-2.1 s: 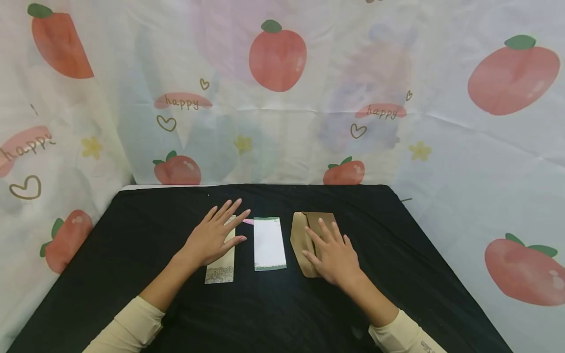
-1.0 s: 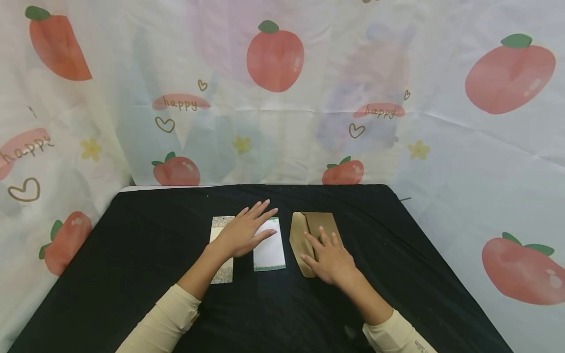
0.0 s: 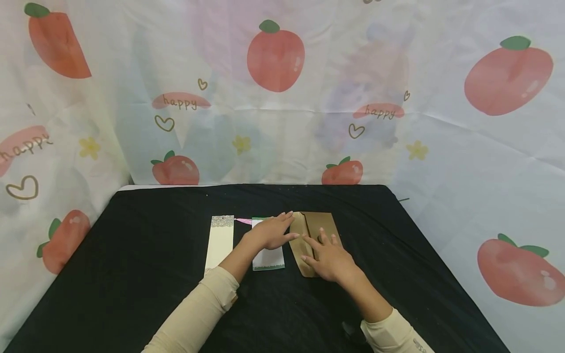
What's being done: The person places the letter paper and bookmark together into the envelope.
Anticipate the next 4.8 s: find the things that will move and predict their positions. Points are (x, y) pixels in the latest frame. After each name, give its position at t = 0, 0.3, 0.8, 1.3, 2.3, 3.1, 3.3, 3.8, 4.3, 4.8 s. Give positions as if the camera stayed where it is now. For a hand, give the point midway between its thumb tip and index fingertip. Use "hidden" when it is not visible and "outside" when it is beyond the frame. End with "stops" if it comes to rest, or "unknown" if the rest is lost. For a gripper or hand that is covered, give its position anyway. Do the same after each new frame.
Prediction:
left hand: (306, 226) (307, 231) (309, 236) (307, 237) unknown

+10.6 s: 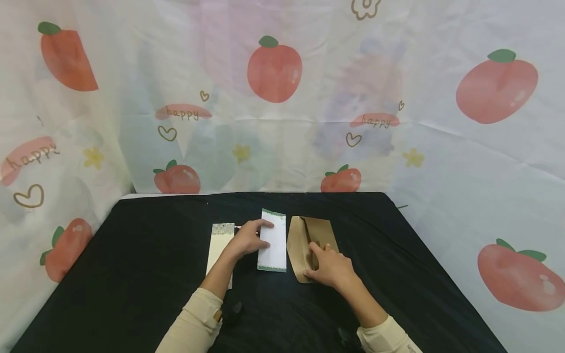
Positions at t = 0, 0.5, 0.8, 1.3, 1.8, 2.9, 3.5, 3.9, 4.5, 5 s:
white letter paper with green borders: (273, 241) (280, 240) (281, 240) (288, 240) (291, 241) (294, 242) (297, 243) stops
left hand: (281, 236) (288, 235) (289, 234) (295, 234) (299, 235) (301, 237) (302, 235) stops

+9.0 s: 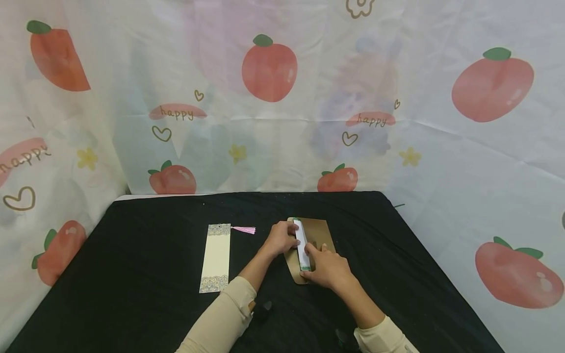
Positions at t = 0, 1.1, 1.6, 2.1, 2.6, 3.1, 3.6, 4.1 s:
left hand: (309, 235) (312, 235) (311, 233) (305, 231) (293, 231) (284, 229) (275, 231) (267, 231)

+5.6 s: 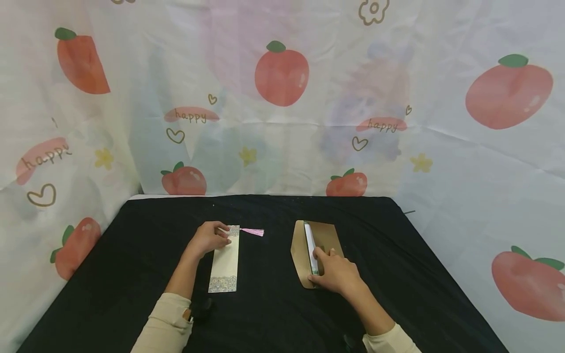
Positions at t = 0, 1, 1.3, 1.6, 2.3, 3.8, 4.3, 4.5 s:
cream bookmark with pink tassel: (225, 258) (227, 258) (227, 258) (226, 258) (226, 258) (227, 244) (230, 238) (229, 237)
left hand: (239, 236) (237, 241) (238, 242) (238, 243) (241, 244) (235, 227) (236, 223) (236, 222)

